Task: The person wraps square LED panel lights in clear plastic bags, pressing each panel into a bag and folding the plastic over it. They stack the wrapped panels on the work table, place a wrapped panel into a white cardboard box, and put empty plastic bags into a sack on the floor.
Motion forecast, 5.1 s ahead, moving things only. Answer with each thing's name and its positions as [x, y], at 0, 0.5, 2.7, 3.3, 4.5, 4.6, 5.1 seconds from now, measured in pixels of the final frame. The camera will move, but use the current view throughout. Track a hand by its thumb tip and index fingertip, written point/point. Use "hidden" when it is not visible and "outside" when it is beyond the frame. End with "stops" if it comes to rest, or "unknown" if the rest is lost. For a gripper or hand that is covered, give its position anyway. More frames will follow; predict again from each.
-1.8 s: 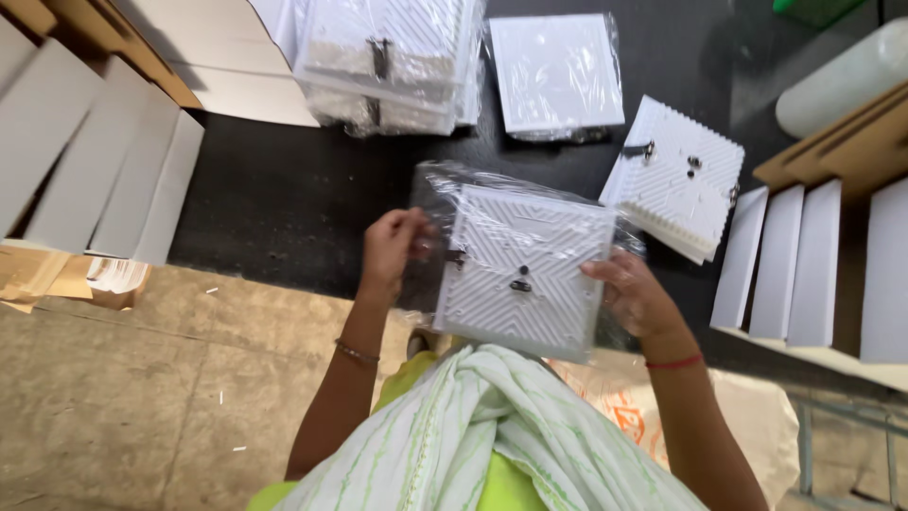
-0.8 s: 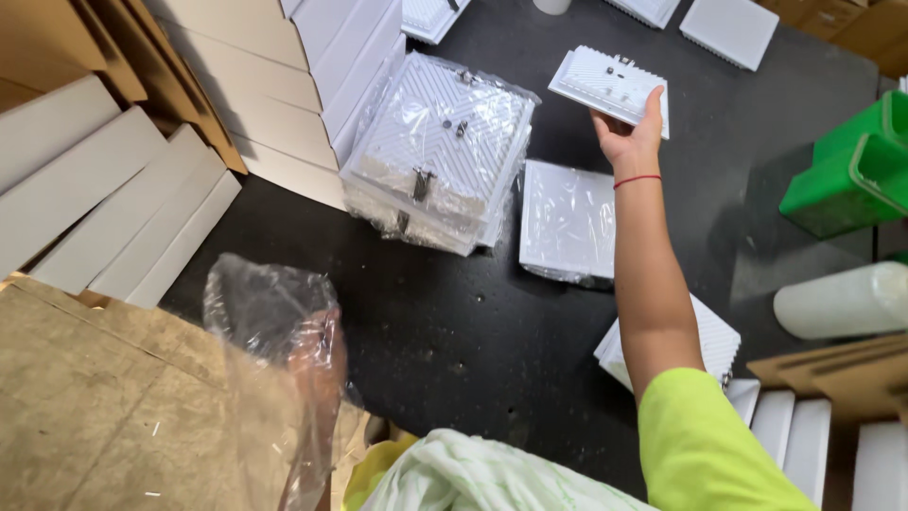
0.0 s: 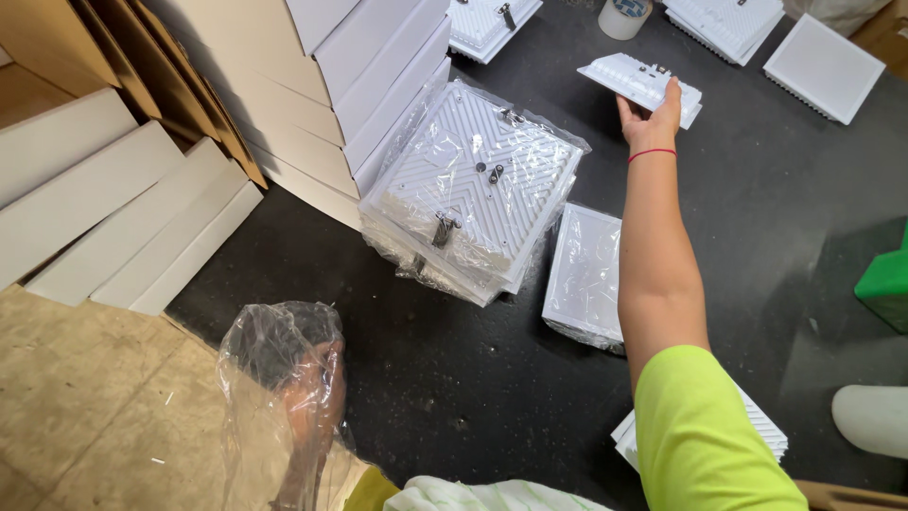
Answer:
clear plastic bag: [281, 386] [283, 382] [278, 395] [414, 481] [397, 453] [400, 462] [406, 441]
white square LED panel: [752, 422] [752, 422] [752, 422] [688, 450] [649, 449] [648, 450] outside
left hand: [336, 353]/[330, 349] [336, 351]/[332, 347] [336, 368]/[335, 361] [409, 398]/[406, 393] outside/[468, 506] outside [454, 509]/[452, 502]
right hand: [685, 59]/[658, 62] [676, 49]/[644, 54] [646, 199]/[651, 190] outside outside outside outside

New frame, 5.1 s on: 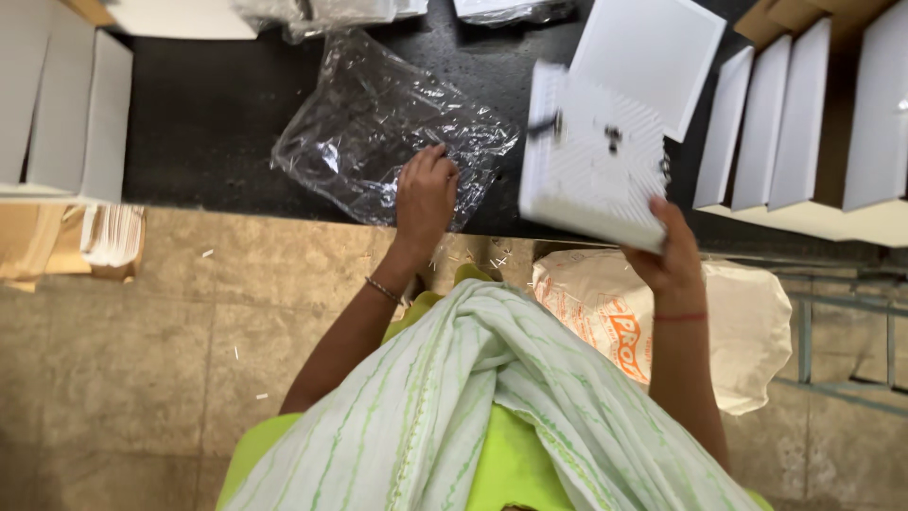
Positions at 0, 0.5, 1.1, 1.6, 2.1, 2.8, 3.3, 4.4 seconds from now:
clear plastic bag: [386, 135] [399, 139] [397, 154] [418, 152] [480, 119] [553, 139] [535, 133] [512, 135]
white square LED panel: [596, 156] [571, 233] [561, 186] [578, 184] [586, 171] [557, 153] [519, 123] [507, 161]
left hand: [456, 172]/[452, 168] [465, 174]/[454, 171] [484, 185]/[470, 182] [509, 174]/[496, 170] [561, 169]/[552, 169] [609, 220]/[608, 209] [461, 179]/[491, 133] [475, 104]/[468, 99]
right hand: [657, 206]/[638, 189] [642, 249]/[617, 231] [615, 223]/[597, 207] [621, 229]/[610, 211] [596, 230]/[592, 206] [588, 196]/[562, 194] [533, 182]/[523, 167] [534, 103]/[527, 92]

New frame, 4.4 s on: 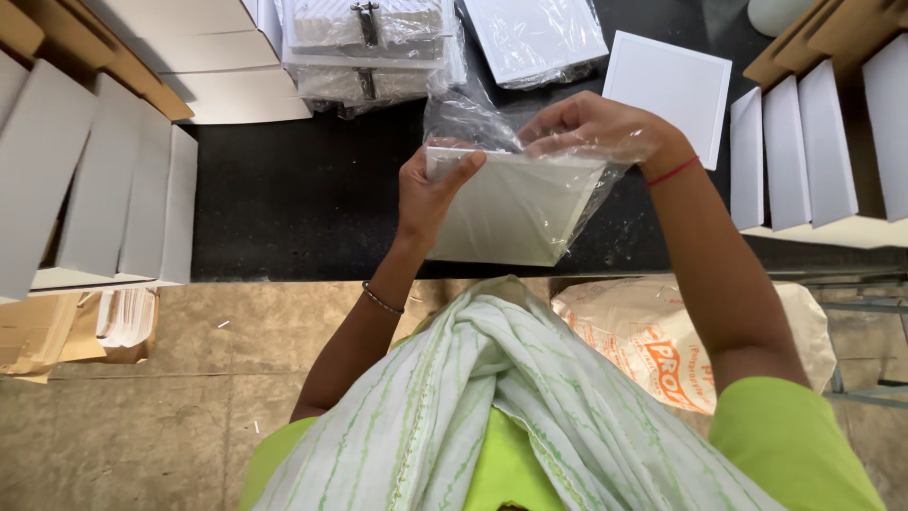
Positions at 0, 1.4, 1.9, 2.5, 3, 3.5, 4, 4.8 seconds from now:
clear plastic bag: [514, 182] [519, 204] [529, 204] [517, 195] [526, 201] [534, 201] [562, 137] [527, 4]
white square LED panel: [511, 206] [518, 214] [527, 212] [515, 204] [525, 210] [532, 208] [562, 140] [525, 7]
left hand: [477, 157]/[470, 153] [505, 173]/[538, 138] [525, 139]/[520, 127] [581, 142]/[571, 121] [533, 140]/[540, 130] [524, 169]/[535, 150] [445, 142]/[430, 98] [368, 237]/[358, 202]
right hand: [531, 152]/[522, 142] [526, 140]/[516, 157] [524, 142]/[523, 161] [530, 145]/[527, 154] [524, 136]/[506, 145] [529, 146]/[526, 158] [603, 121]/[598, 74] [496, 77]/[501, 28]

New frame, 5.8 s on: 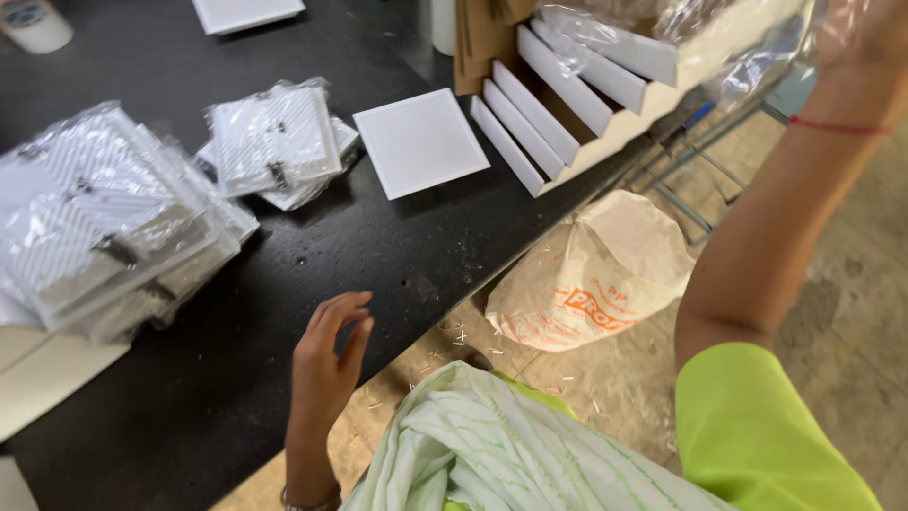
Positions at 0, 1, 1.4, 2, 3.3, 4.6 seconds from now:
white square LED panel: [421, 142] [421, 142] [421, 142] [421, 142] [421, 142] [450, 158]
clear plastic bag: [773, 57] [367, 284] [366, 290] [329, 303] [314, 316] [260, 353]
left hand: [368, 320]/[365, 297] [283, 352]/[292, 355] [281, 347]/[297, 351] [221, 310]/[214, 329] [249, 355]/[194, 366] [330, 308]/[325, 301]
right hand: outside [429, 167]/[427, 177] [393, 306]/[366, 283] [403, 320]/[349, 260] [397, 329]/[345, 267] [477, 96]/[476, 98]

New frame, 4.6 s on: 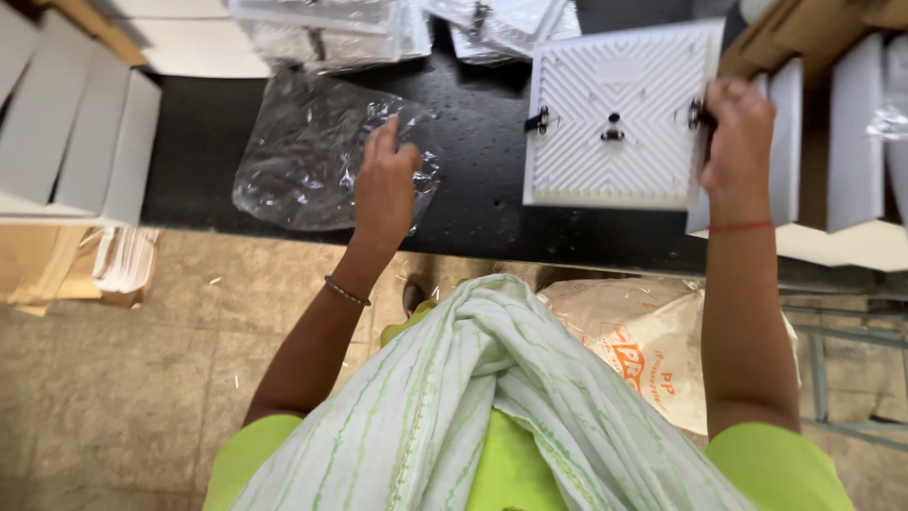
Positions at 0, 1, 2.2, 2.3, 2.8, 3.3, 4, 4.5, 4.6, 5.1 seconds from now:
white square LED panel: [620, 121] [511, 188] [470, 125] [487, 78] [514, 201] [537, 211] [536, 205] [553, 184] [549, 187] [544, 196]
clear plastic bag: [333, 153] [347, 157] [513, 141] [521, 95] [532, 159] [549, 182] [549, 183] [558, 166] [554, 169] [544, 191]
left hand: [409, 166]/[410, 157] [431, 202]/[451, 149] [492, 184]/[496, 152] [455, 139]/[449, 112] [462, 133]/[467, 135] [518, 98]/[512, 71] [544, 99]/outside [542, 139]/[562, 127] [578, 136]/[557, 113] [566, 111]/[622, 106]
right hand: [709, 80]/[705, 81] [576, 170]/[561, 168] [574, 143]/[556, 142] [704, 92]/[674, 74] [554, 124]/[531, 124] [540, 132]/[535, 148] [559, 122]/[536, 121] [557, 97]/[546, 121] [552, 103]/[548, 124] [565, 139]/[532, 134]

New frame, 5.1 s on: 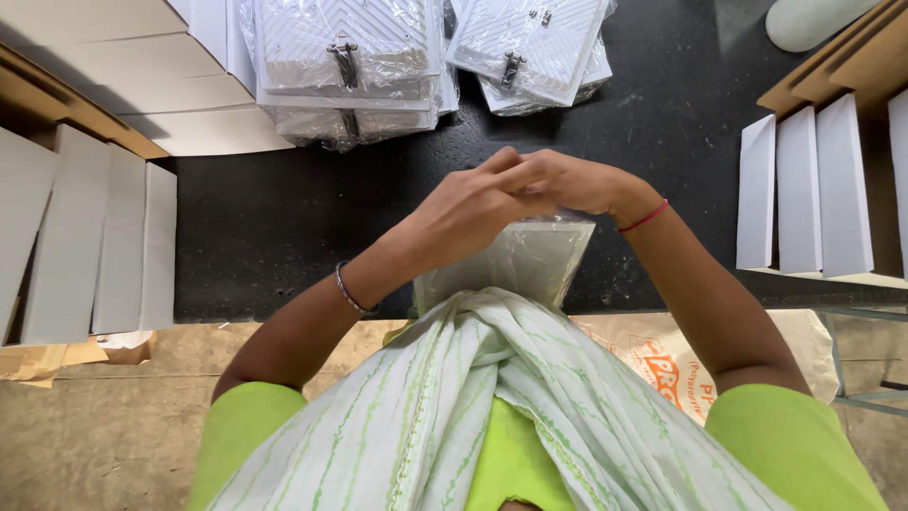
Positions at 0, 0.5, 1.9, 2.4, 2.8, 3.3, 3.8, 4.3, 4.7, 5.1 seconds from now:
white square LED panel: [504, 261] [511, 250] [537, 44] stops
clear plastic bag: [504, 255] [509, 244] [537, 44] stops
clear plastic bag: hidden hidden hidden hidden hidden [597, 180] [417, 222] [421, 233] [407, 214] [412, 227]
left hand: [510, 209]/[548, 205] [493, 235]/[500, 203] [398, 229]/[391, 209] [487, 244]/[489, 223] [525, 269]/[526, 242] [482, 248]/[513, 236] [323, 252]/[328, 256] [321, 197]/[304, 191] [305, 195]/[302, 198] [326, 261]/[280, 250]
right hand: [518, 208]/[493, 202] [498, 194]/[506, 200] [618, 30]/[628, 22] unknown

